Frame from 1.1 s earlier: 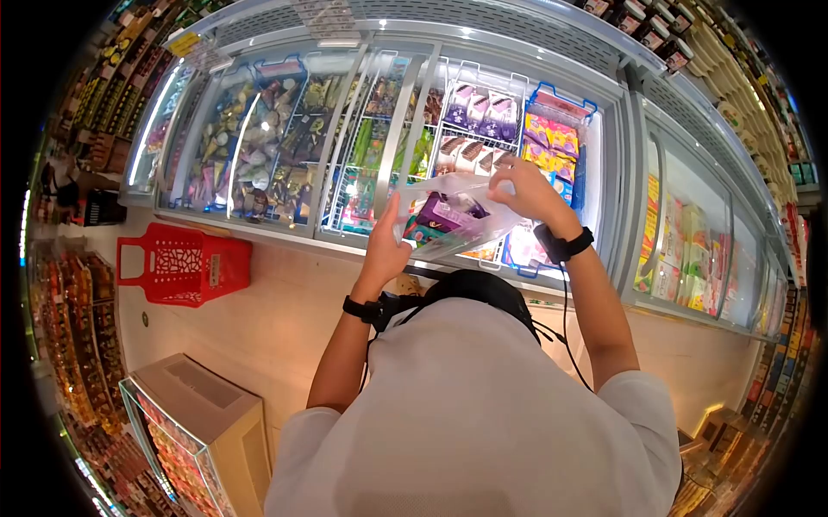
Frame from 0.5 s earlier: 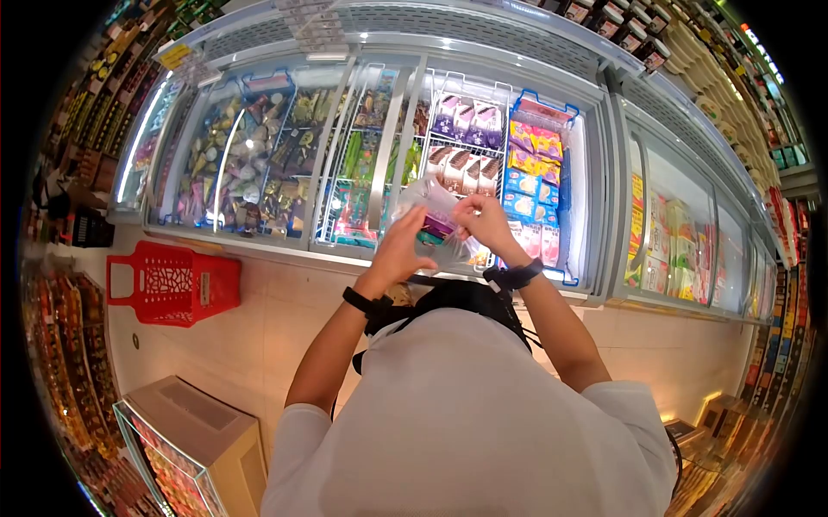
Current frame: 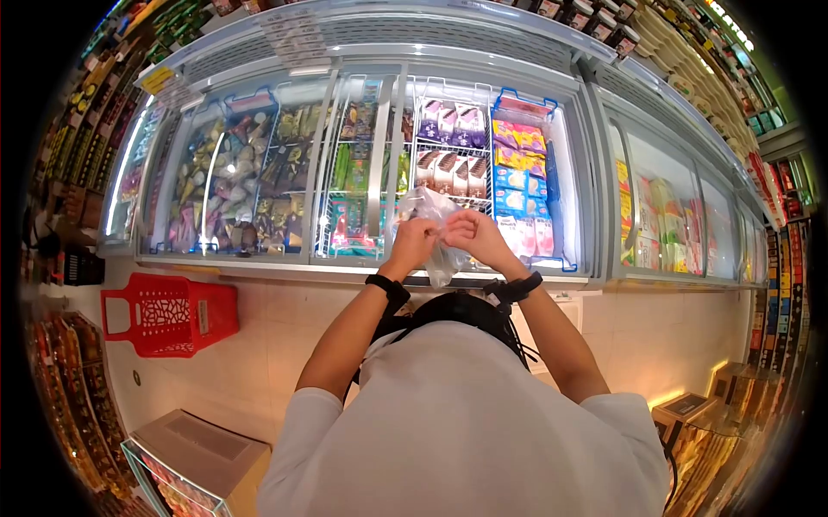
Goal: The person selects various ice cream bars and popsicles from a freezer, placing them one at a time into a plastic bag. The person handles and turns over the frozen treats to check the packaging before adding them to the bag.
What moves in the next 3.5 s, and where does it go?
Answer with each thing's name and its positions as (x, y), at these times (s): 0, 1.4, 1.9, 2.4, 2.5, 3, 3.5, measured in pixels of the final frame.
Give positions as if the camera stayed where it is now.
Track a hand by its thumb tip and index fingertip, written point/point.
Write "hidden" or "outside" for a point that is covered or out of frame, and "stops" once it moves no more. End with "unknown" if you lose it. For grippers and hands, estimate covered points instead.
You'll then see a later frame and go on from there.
clear plastic bag of ice creams: (430, 233) (372, 233) (305, 290) (363, 304) (372, 305) (446, 312) (462, 315)
sliding glass freezer lid: (292, 169) (292, 169) (292, 169) (290, 164) (295, 163) (396, 159) (478, 172)
left hand: (438, 235)/(438, 231) (347, 233)/(352, 213) (278, 299)/(269, 283) (324, 332)/(316, 324) (330, 333)/(325, 327) (404, 332)/(403, 328) (419, 331)/(414, 327)
right hand: (450, 239)/(448, 227) (399, 204)/(394, 200) (377, 200)/(374, 193) (366, 219)/(371, 204) (377, 218)/(383, 205) (506, 217)/(508, 215) (582, 227)/(579, 224)

